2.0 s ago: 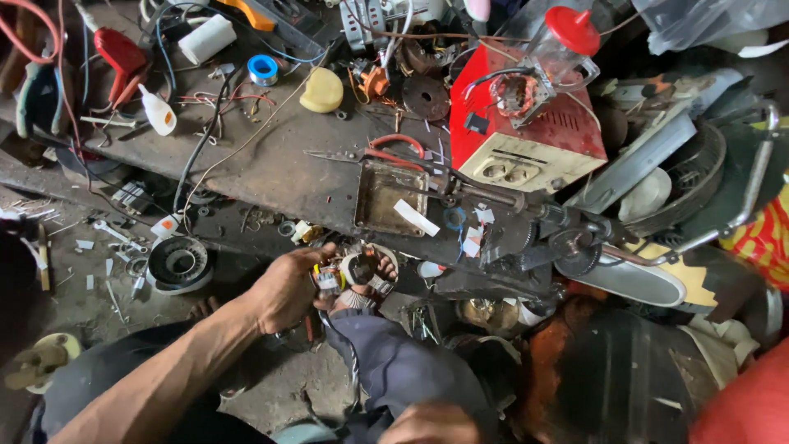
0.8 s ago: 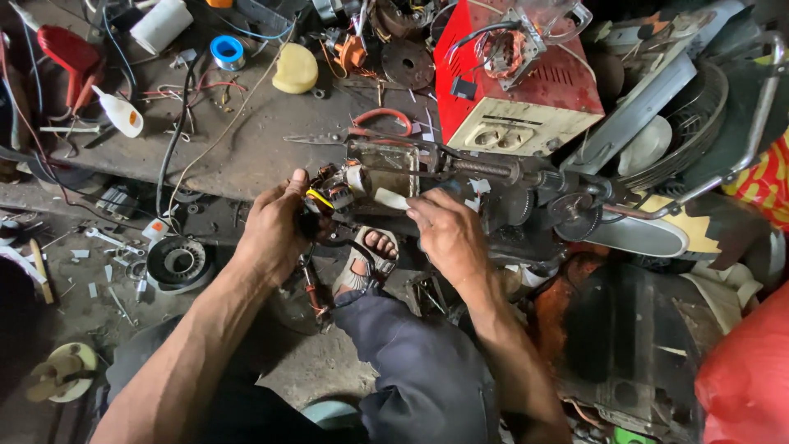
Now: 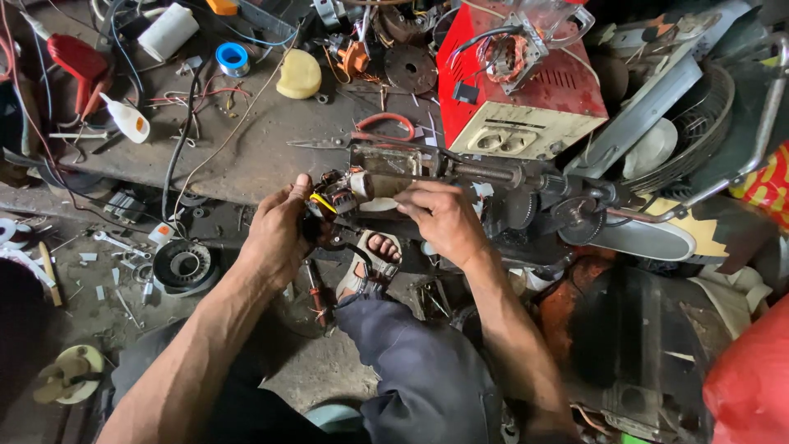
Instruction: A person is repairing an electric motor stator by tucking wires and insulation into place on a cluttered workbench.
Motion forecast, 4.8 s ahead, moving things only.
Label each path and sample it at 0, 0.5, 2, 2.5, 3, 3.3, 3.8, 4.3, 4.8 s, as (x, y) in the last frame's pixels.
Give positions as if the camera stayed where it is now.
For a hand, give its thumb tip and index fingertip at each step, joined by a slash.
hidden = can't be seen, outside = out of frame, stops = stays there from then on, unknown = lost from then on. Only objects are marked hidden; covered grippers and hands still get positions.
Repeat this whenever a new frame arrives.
motor stator with copper coils and cable: (337, 196) (344, 207) (345, 214) (345, 213) (345, 212) (346, 212) (347, 212) (347, 214) (353, 212)
white insulation paper strip: (406, 188) (426, 193) (412, 196) (414, 198) (415, 200) (415, 199) (419, 200) (418, 197) (432, 197)
left hand: (311, 175)/(322, 197) (322, 183)/(330, 196) (329, 191)/(341, 202) (327, 190)/(343, 202) (325, 197)/(339, 207) (330, 194)/(344, 204) (329, 193)/(346, 205) (333, 194)/(349, 208) (336, 191)/(348, 205)
right hand: (398, 205)/(389, 203) (444, 206)/(444, 197) (443, 214)/(431, 201) (444, 226)/(429, 212) (442, 229)/(427, 215) (445, 228)/(429, 214) (447, 229)/(433, 219) (447, 225)/(432, 215) (462, 226)/(453, 214)

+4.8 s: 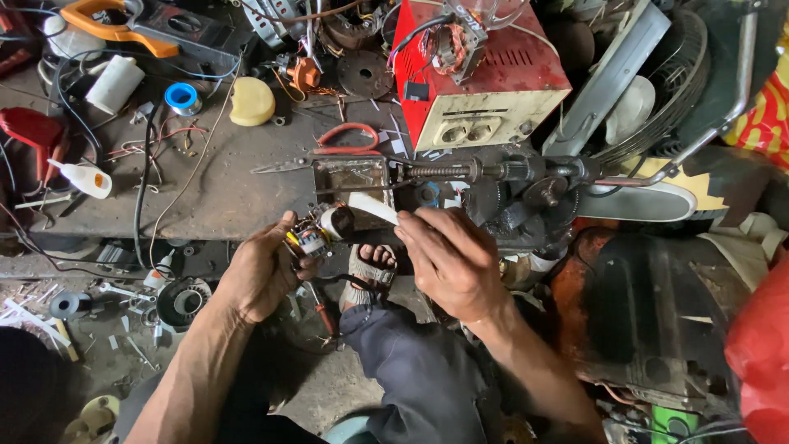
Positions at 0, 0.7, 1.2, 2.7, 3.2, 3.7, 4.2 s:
motor stator with copper coils and cable: (314, 231) (301, 214) (300, 211) (297, 219) (307, 222) stops
white insulation paper strip: (374, 207) (370, 211) (368, 208) (370, 202) (338, 213) (338, 217) (346, 216)
left hand: (292, 213)/(309, 224) (265, 203)/(272, 206) (265, 202)/(275, 208) (272, 206)/(277, 208) (290, 210)/(290, 210) (285, 209)/(288, 212) (282, 209)/(287, 214)
right hand: (411, 232)/(396, 222) (399, 217)/(383, 214) (395, 208)/(384, 204) (392, 214)/(387, 204) (369, 219)/(364, 210) (371, 220)/(365, 216) (380, 222)/(372, 216)

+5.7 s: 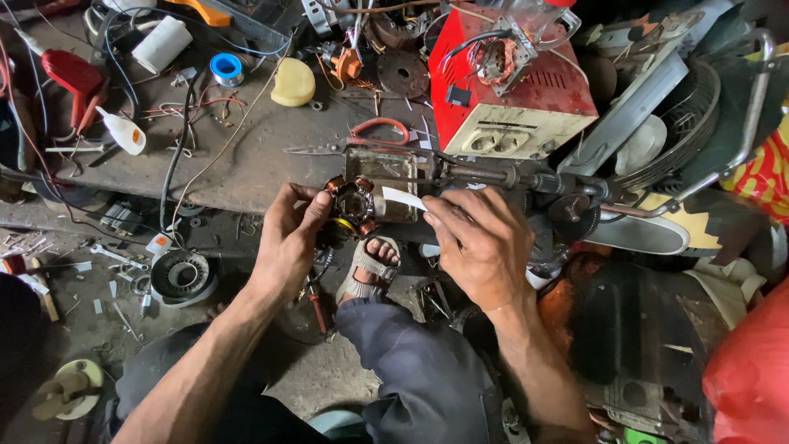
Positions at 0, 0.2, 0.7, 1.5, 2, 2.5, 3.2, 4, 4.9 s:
motor stator with copper coils and cable: (350, 206) (351, 206) (352, 206) (352, 205) (352, 209) (346, 219) (310, 382) (280, 353) (255, 293)
left hand: (324, 190)/(327, 200) (324, 189)/(327, 198) (324, 190)/(325, 199) (320, 189)/(324, 197) (330, 198)/(329, 201) (309, 219)/(318, 220) (261, 421)/(258, 380) (232, 381)/(236, 349) (259, 320)/(263, 308)
right hand: (434, 208)/(421, 206) (433, 209)/(421, 204) (422, 204)/(408, 203) (420, 216)/(423, 200) (454, 246)/(456, 227) (434, 344)/(433, 322) (442, 340)/(439, 325) (434, 338)/(432, 329) (441, 334)/(436, 325)

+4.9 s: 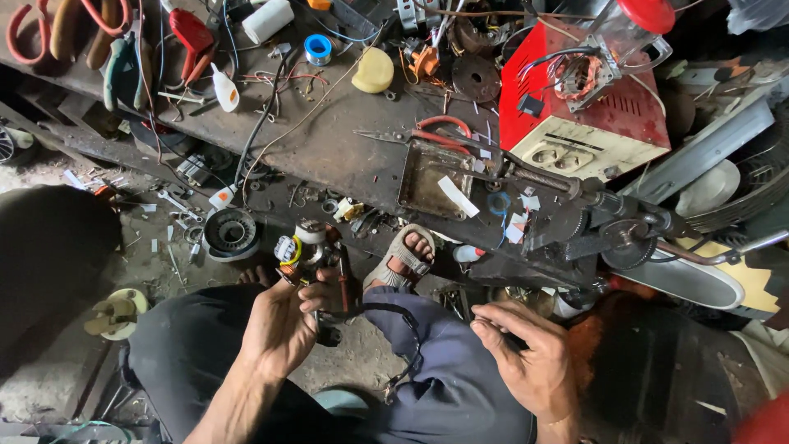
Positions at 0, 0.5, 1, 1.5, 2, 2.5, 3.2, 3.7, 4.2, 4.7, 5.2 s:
motor stator with copper coils and cable: (309, 253) (308, 273) (303, 299) (310, 297) (318, 278) (320, 237) (318, 241) (323, 243) (332, 259) stops
white insulation paper strip: (459, 196) (459, 196) (459, 196) (459, 196) (459, 196) (460, 199) (432, 193) (429, 203) (370, 223) (358, 234) (358, 240)
left hand: (309, 277)/(314, 268) (300, 289)/(322, 268) (292, 279)/(307, 296) (300, 295)/(330, 289) (305, 289)/(327, 275) (286, 234)/(288, 224) (291, 243)/(287, 228) (292, 236)/(299, 235) (325, 260)/(343, 259) (320, 249)/(340, 254) (318, 252)/(336, 251)
right hand: (478, 323)/(474, 315) (476, 325)/(474, 315) (475, 325)/(472, 314) (475, 324)/(471, 315) (478, 238)/(490, 215) (468, 217)/(472, 201) (450, 207)/(444, 201) (447, 210)/(440, 209) (395, 236)/(380, 228) (377, 254)/(364, 246) (383, 259)/(359, 254)

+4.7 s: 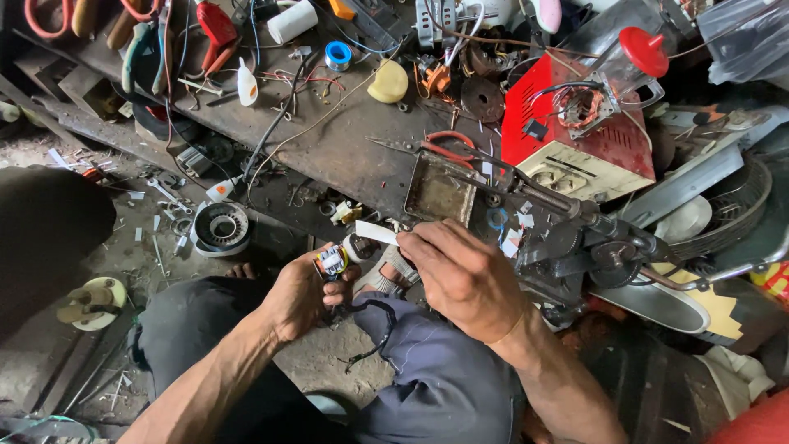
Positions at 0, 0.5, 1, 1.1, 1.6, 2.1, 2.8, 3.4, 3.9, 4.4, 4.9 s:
motor stator with copper coils and cable: (344, 257) (343, 258) (344, 258) (344, 258) (348, 261) (335, 254) (335, 248) (343, 281) (355, 337) (368, 308) (367, 274)
white insulation paper strip: (377, 232) (376, 238) (376, 235) (375, 234) (371, 229) (459, 201) (454, 214) stops
left hand: (335, 244)/(353, 251) (332, 247)/(347, 248) (333, 247)/(345, 249) (333, 248)/(344, 249) (335, 246)/(345, 253) (309, 242)/(318, 242) (331, 271)/(311, 241) (318, 323)/(338, 294) (329, 361)/(347, 349) (351, 340)/(351, 321) (357, 320)/(353, 296)
right hand: (406, 249)/(395, 241) (411, 255)/(392, 248) (414, 256)/(391, 247) (415, 254)/(391, 244) (414, 244)/(389, 235) (475, 218)/(477, 203) (504, 284)/(510, 268) (521, 375)/(503, 363) outside/(542, 441) outside/(454, 418) (456, 348)/(452, 338)

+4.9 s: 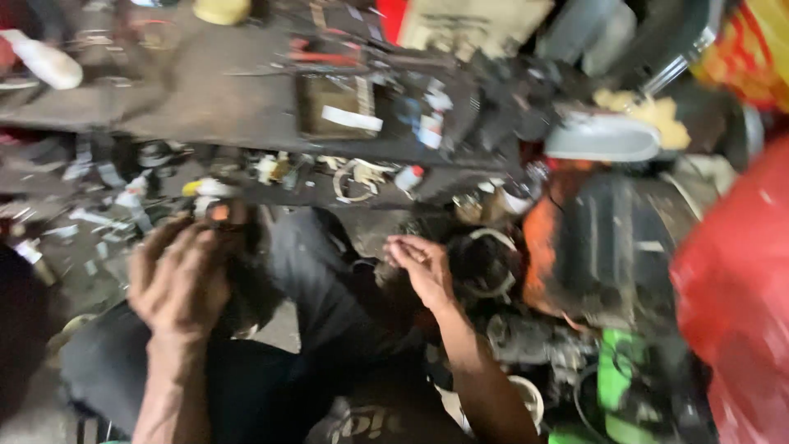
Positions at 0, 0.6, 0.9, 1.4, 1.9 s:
motor stator with copper coils and cable: (215, 210) (185, 174) (196, 174) (197, 169) (237, 178)
white insulation paper strip: (351, 118) (351, 118) (351, 118) (445, 235) (483, 234)
small rectangular metal tray: (335, 105) (335, 105) (328, 106) (436, 215) (487, 223)
left hand: (223, 258)/(211, 237) (188, 230)/(205, 206) (203, 226)/(215, 202) (204, 200)/(209, 201) (243, 195)/(234, 206)
right hand: (393, 247)/(388, 240) (357, 125)/(357, 128) (354, 130)/(353, 132) (461, 244)/(458, 242) (488, 246)/(492, 243)

